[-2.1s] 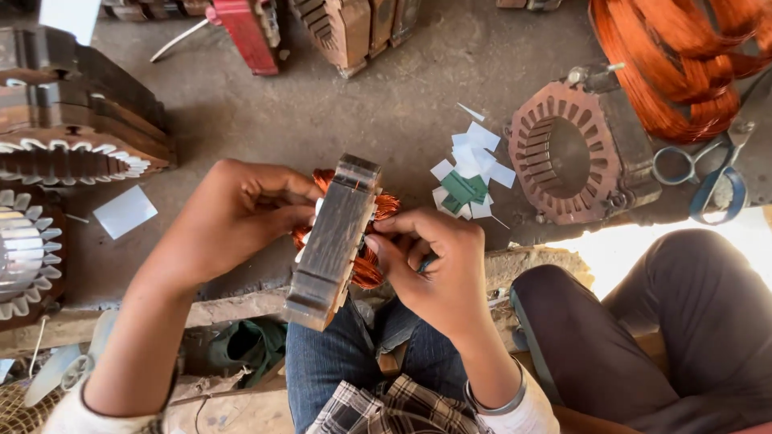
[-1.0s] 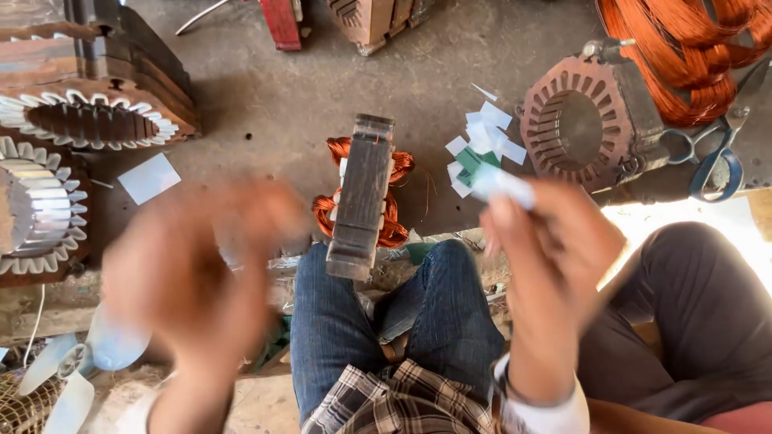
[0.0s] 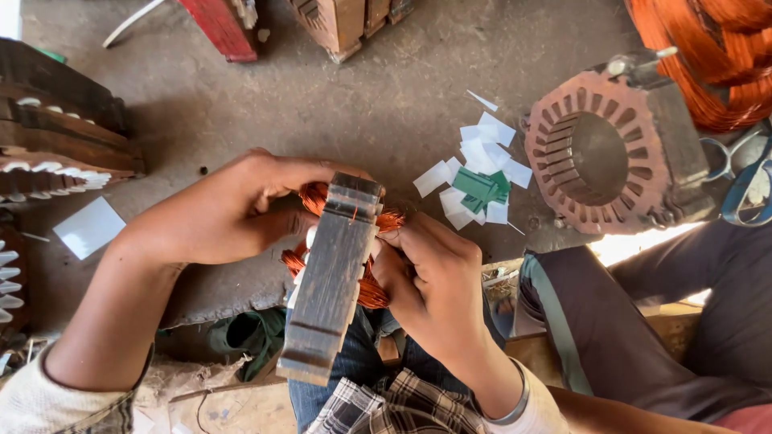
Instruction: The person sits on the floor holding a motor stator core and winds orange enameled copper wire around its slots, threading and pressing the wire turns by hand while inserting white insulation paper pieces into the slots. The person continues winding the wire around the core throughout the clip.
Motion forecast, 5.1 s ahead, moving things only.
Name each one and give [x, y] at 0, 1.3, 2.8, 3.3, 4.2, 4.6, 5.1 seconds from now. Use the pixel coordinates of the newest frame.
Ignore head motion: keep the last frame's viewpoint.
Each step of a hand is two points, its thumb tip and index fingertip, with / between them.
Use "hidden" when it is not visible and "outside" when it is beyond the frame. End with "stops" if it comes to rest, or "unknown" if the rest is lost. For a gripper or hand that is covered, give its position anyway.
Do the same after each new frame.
left hand: [310, 228]/[368, 186] [313, 307]/[307, 309] [281, 263]/[306, 241] [303, 288]/[314, 261] [276, 273]/[297, 264] [284, 284]/[297, 276] [286, 283]/[301, 262]
right hand: [381, 248]/[380, 244] [388, 268]/[387, 281] [412, 296]/[401, 284] [378, 270]/[369, 261] [367, 271]/[361, 254] [386, 273]/[381, 272] [373, 267]/[366, 253]

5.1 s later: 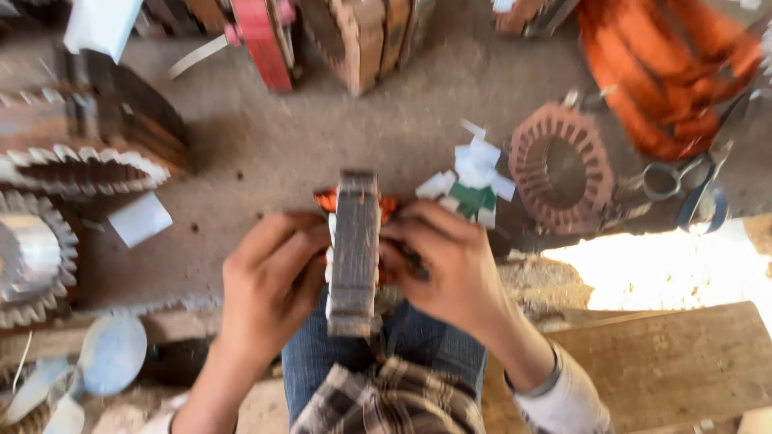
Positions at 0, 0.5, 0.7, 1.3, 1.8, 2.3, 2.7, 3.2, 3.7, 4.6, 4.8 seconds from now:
stator core with copper windings: [355, 252] [336, 249] [347, 254] [342, 263] [342, 267] [329, 268] [341, 273] [342, 274] [341, 285] [336, 268] [336, 281]
left hand: [316, 251]/[332, 229] [307, 226]/[326, 230] [316, 236]/[331, 240] [296, 254]/[314, 250] [299, 252]/[316, 251] [303, 258]/[311, 244] [324, 252]/[334, 234] [312, 247]/[344, 191] [317, 253]/[350, 189] [310, 239]/[342, 188] [319, 253]/[334, 233]
right hand: [389, 247]/[384, 232] [401, 257]/[393, 244] [399, 253]/[394, 242] [402, 252]/[392, 235] [399, 252]/[385, 232] [379, 254]/[376, 240] [384, 253]/[380, 242] [396, 257]/[388, 240] [386, 246]/[383, 239] [382, 270]/[381, 264] [384, 278]/[376, 273]

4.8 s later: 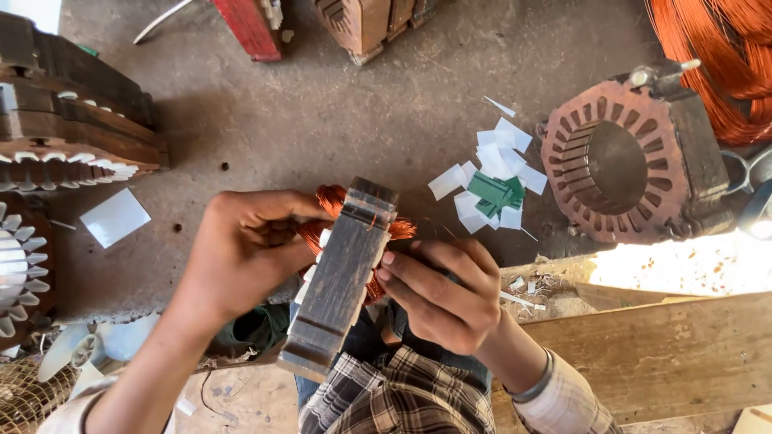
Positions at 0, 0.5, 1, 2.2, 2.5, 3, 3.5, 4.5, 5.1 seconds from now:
stator core with copper windings: [340, 277] [345, 266] [351, 279] [357, 245] [347, 247] [353, 240] [345, 245] [337, 253] [337, 252]
left hand: [321, 244]/[338, 222] [314, 228]/[346, 150] [314, 248]/[361, 187] [309, 222]/[297, 204] [297, 232]/[316, 216] [325, 233]/[326, 217] [300, 245]/[313, 234] [295, 252]/[302, 242] [296, 256]/[301, 259]
right hand: [393, 276]/[385, 272] [390, 253]/[391, 248] [401, 252]/[393, 254] [393, 246]/[386, 217] [391, 242]/[381, 225] [390, 234]/[385, 225] [395, 245]/[386, 247] outside [383, 252]/[370, 239]

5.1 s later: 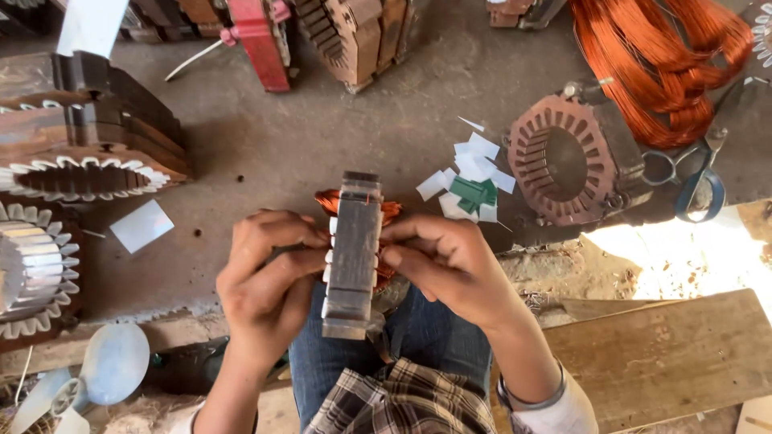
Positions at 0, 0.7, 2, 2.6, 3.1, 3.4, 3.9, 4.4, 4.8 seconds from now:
stator core with copper windings: [353, 254] [355, 253] [343, 279] [341, 282] [338, 280] [338, 266] [343, 275] [351, 268] [363, 270]
left hand: [319, 258]/[326, 257] [315, 241]/[333, 230] [311, 249]/[323, 245] [308, 252]/[323, 250] [321, 256]/[315, 235] [321, 238]/[334, 219] [341, 251]/[348, 227] [322, 237]/[335, 235] [333, 242]/[350, 223]
right hand: [392, 255]/[380, 245] [391, 245]/[393, 232] [397, 245]/[392, 233] [394, 245]/[389, 228] [397, 255]/[383, 235] [389, 255]/[390, 238] [397, 268]/[389, 263] [393, 249]/[396, 242] [408, 280]/[389, 259]

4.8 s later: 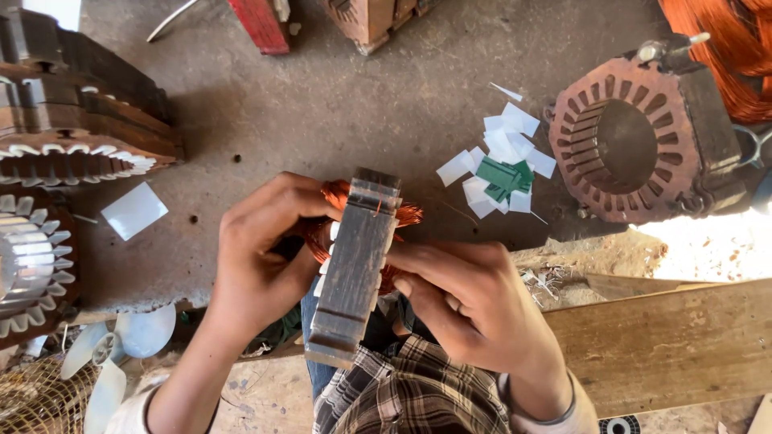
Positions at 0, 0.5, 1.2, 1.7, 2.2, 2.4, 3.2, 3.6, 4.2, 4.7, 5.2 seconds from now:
stator core with copper windings: [355, 266] [352, 264] [351, 265] [353, 259] [352, 249] [355, 250] [355, 270] [363, 270] [352, 275] [362, 266] [367, 262]
left hand: [322, 231]/[339, 212] [316, 237]/[336, 221] [330, 236]/[334, 221] [337, 262]/[362, 231] [321, 225]/[332, 209] [323, 223]/[337, 205] [355, 240]/[374, 177] [366, 240]/[365, 177] [348, 214]/[386, 179] [360, 221]/[393, 187] [352, 223]/[395, 191]
right hand: [406, 280]/[384, 255] [419, 282]/[386, 275] [423, 243]/[398, 241] [407, 268]/[387, 257] [417, 233]/[409, 226] [403, 234]/[401, 237] [403, 240]/[399, 234] [403, 233]/[392, 220] [414, 257]/[411, 247] [413, 271]/[407, 274] [418, 292]/[421, 293]

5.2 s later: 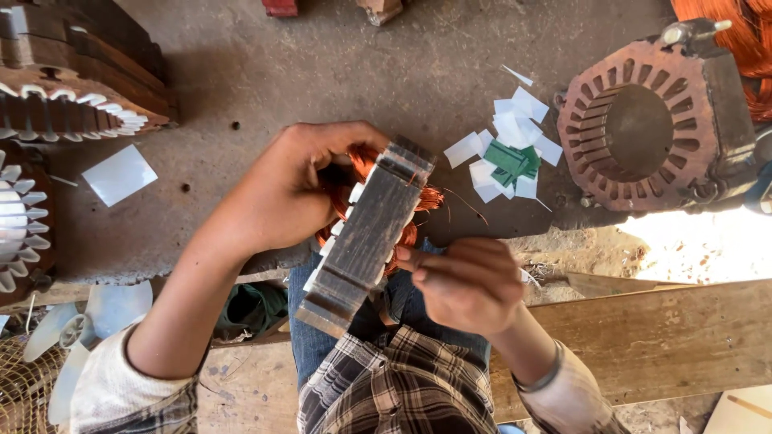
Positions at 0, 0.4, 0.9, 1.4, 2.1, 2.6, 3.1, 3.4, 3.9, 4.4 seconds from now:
stator core with copper windings: [367, 236] [359, 228] [358, 248] [354, 232] [346, 205] [343, 215] [348, 222] [348, 221] [354, 224] [349, 234]
left hand: [352, 196]/[400, 162] [345, 199]/[376, 154] [336, 213]/[341, 182] [336, 194]/[369, 143] [336, 197]/[360, 153] [319, 195]/[320, 178] [323, 201]/[328, 180] [315, 197]/[323, 186] [322, 209]/[332, 195] [313, 218]/[317, 200]
right hand: [416, 270]/[421, 270] [415, 213]/[412, 216] [407, 216]/[409, 219] [408, 212]/[401, 207] [416, 170]/[414, 146] [386, 218]/[383, 203] [391, 214]/[389, 193] [396, 209]/[395, 196] [404, 205]/[392, 198] [392, 210]/[390, 200]

